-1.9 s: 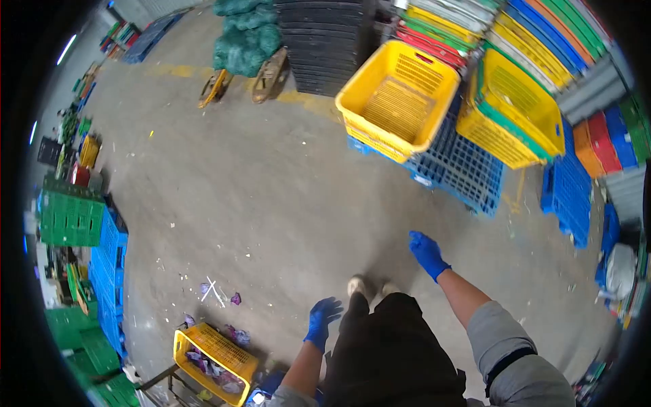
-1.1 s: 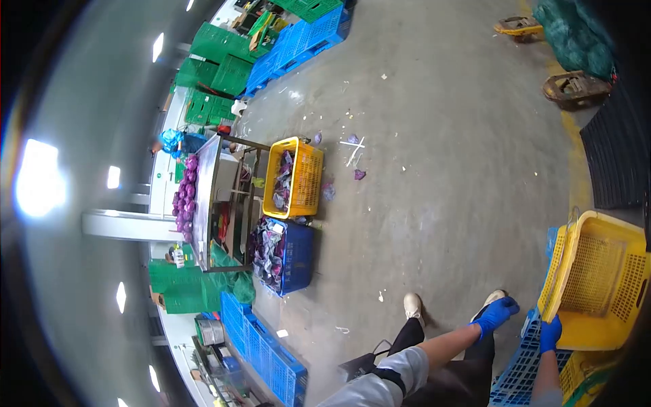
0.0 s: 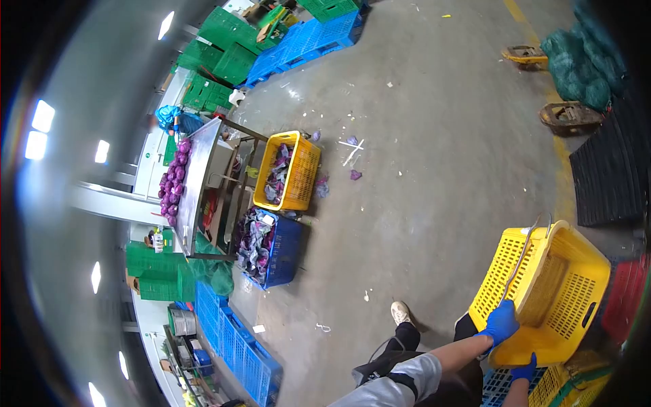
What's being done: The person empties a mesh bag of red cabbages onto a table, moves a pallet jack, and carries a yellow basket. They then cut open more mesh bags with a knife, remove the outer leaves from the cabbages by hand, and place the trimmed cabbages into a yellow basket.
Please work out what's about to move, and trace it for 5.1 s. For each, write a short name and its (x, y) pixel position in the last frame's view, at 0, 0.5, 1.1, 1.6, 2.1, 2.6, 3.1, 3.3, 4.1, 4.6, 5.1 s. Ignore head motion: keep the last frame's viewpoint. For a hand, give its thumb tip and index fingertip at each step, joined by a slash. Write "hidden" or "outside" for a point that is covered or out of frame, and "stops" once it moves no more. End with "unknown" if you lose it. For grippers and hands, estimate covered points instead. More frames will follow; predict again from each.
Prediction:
empty yellow plastic basket: (542, 295) (390, 294) (255, 268) (208, 247) (204, 241) (220, 240) (224, 237) (221, 235) (234, 197) stops
left hand: (514, 319)/(510, 310) (375, 313)/(367, 304) (252, 303)/(253, 303) (213, 280)/(213, 281) (212, 280)/(213, 279) (229, 287)/(229, 287) (224, 271)/(218, 273) (242, 256)/(242, 256) (287, 198)/(288, 199) (330, 107)/(329, 108) (363, 83)/(362, 89)
right hand: (535, 352)/(526, 344) (453, 346)/(454, 331) (322, 277)/(328, 272) (249, 244)/(254, 242) (227, 252)/(232, 251) (240, 239)/(245, 241) (236, 239)/(240, 244) (239, 231)/(242, 236) (334, 210)/(336, 215) (366, 144)/(368, 146) (439, 94)/(442, 97)

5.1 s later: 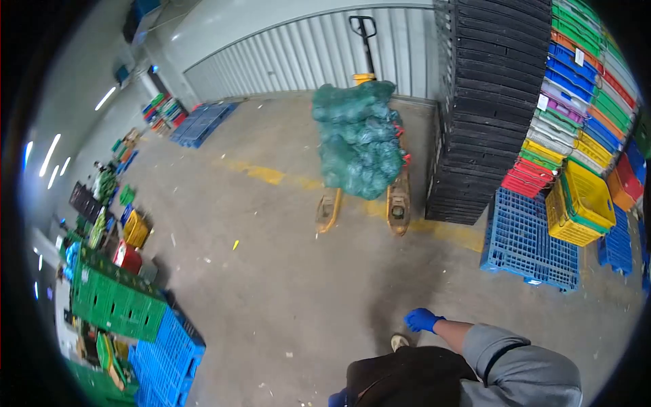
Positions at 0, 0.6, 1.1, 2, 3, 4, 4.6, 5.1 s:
green mesh bag of cabbages: (353, 102) (353, 102) (353, 102) (353, 102) (350, 97) (352, 101) (335, 88) (296, 110)
left hand: (343, 389)/(348, 392) (279, 255)/(283, 261) (273, 219)/(275, 225) (282, 133)/(282, 137) (317, 103)/(321, 106) (321, 104)/(324, 108) (320, 82)/(321, 87) unknown
right hand: (406, 326)/(406, 324) (385, 257)/(385, 258) (363, 199)/(367, 201) (378, 168)/(380, 171) (377, 95)/(381, 96) (384, 93)/(387, 102) (332, 94)/(332, 102) unknown

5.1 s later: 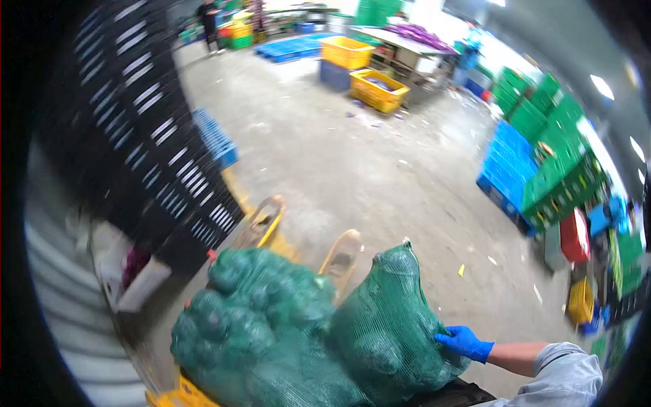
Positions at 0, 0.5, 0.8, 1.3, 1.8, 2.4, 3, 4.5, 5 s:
green mesh bag of cabbages: (355, 354) (463, 267) (480, 225) (484, 152) (478, 113) (476, 86) (467, 72) (419, 44) (405, 58)

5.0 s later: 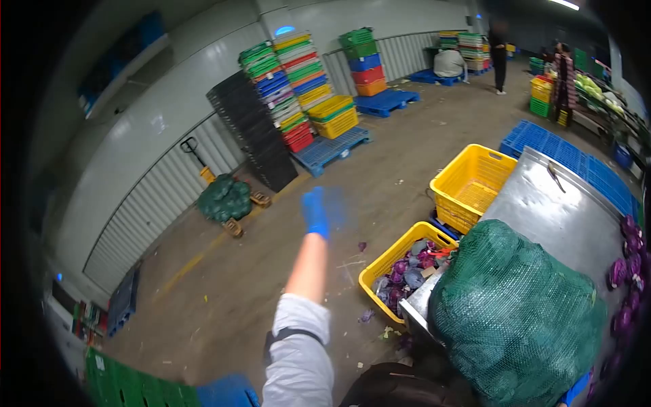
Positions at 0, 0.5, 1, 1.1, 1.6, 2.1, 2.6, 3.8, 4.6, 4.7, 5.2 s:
green mesh bag of cabbages: (517, 315) (501, 307) (466, 318) (466, 318) (465, 313) (511, 308) (541, 300) (557, 265) (557, 244) (561, 234) (561, 234)
left hand: (319, 190)/(323, 193) (220, 308)/(219, 305) (286, 325)/(284, 329) (323, 324)/(318, 326) (447, 358)/(423, 315) (462, 353)/(435, 312) (487, 315)/(473, 267) (528, 306)/(503, 281) (369, 374)/(373, 373) (369, 367)/(370, 366) (293, 340)/(293, 338)
right hand: (582, 380)/(587, 375) (585, 276)/(591, 258) (468, 335)/(465, 306) (464, 339)/(463, 307) (469, 348)/(483, 319) (510, 372)/(524, 356) (530, 342)/(541, 325) (567, 309)/(576, 294) (576, 290)/(587, 274) (550, 302)/(560, 287) (371, 280)/(377, 271)

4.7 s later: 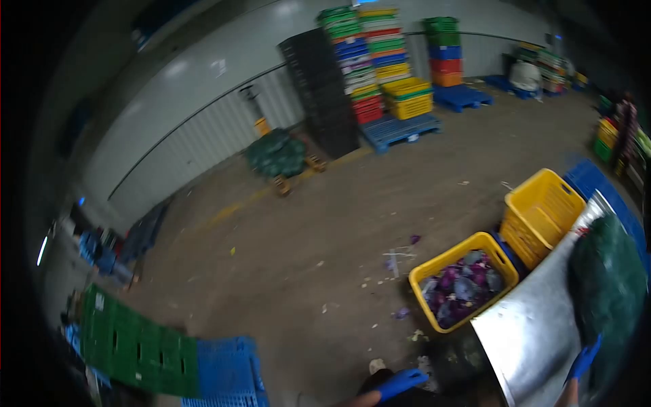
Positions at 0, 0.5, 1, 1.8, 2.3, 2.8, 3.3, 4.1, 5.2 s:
left hand: (425, 381)/(423, 378) (340, 331)/(338, 328) unknown
right hand: (587, 349)/(599, 336) (450, 283)/(456, 274) unknown

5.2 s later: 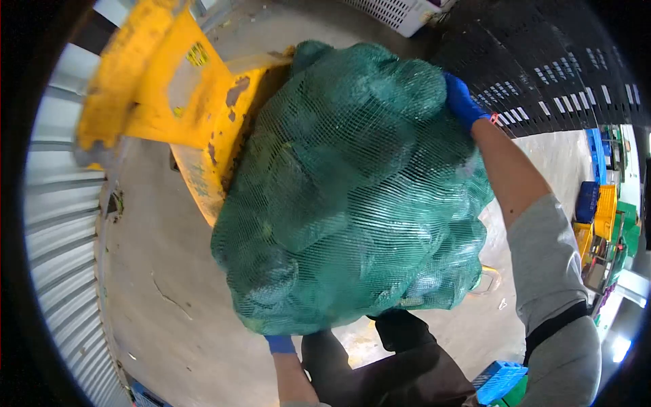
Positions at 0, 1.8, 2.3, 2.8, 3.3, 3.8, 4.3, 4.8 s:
green mesh bag of cabbages: (341, 193) hidden outside outside (552, 404) (559, 384) (571, 370) (578, 348)
right hand: (438, 77)/(428, 76) outside outside outside outside outside (547, 393)/(547, 392) (557, 372)/(556, 372)

